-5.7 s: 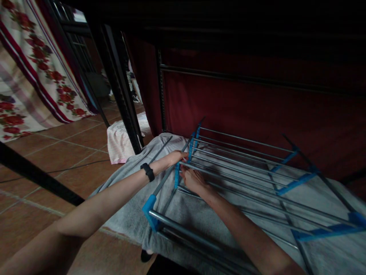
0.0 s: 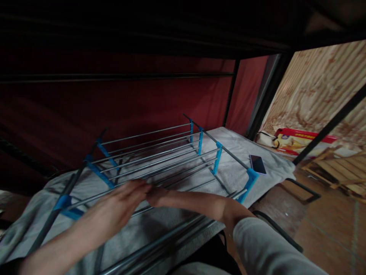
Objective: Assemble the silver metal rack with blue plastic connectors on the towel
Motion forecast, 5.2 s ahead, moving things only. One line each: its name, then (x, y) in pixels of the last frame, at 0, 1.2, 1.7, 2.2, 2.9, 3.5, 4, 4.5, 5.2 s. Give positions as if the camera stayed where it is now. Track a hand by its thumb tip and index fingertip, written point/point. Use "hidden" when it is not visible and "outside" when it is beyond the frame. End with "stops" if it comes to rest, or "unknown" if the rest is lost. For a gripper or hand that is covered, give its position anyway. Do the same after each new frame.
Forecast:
silver metal rack with blue connectors: (163, 172) (163, 172) (163, 174) (161, 173) (160, 176) (167, 180) (173, 175) (175, 174) (171, 178)
thin silver metal rod: hidden (163, 187) (164, 195) (162, 199) (159, 201) (169, 193) (167, 191) (174, 189) (168, 191)
left hand: (137, 203)/(153, 192) (199, 174)/(201, 169) (203, 177)/(205, 173) (203, 177)/(206, 173) (203, 177)/(206, 173) (203, 177)/(203, 179) (199, 183)/(200, 178) (136, 229)/(143, 222) (103, 230)/(103, 223)

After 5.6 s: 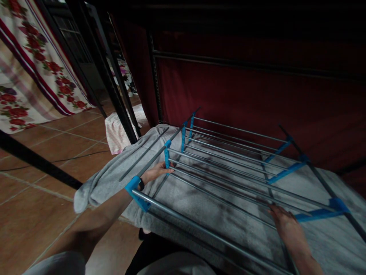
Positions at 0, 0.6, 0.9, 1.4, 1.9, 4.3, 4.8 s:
silver metal rack with blue connectors: (229, 178) (230, 179) (229, 179) (230, 179) (220, 173) (230, 178) (229, 177)
right hand: (273, 214)/(268, 207) (272, 214)/(267, 207) (273, 214)/(267, 207) (272, 213)/(265, 207) (288, 224)/(283, 217) (298, 223)/(300, 217) (316, 274)/(309, 262)

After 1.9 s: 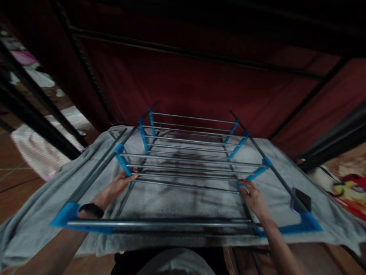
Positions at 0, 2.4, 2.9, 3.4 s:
silver metal rack with blue connectors: (189, 164) (197, 166) stops
right hand: (243, 188)/(240, 184) (249, 184)/(250, 180) (259, 217)/(255, 210) (275, 233)/(265, 227)

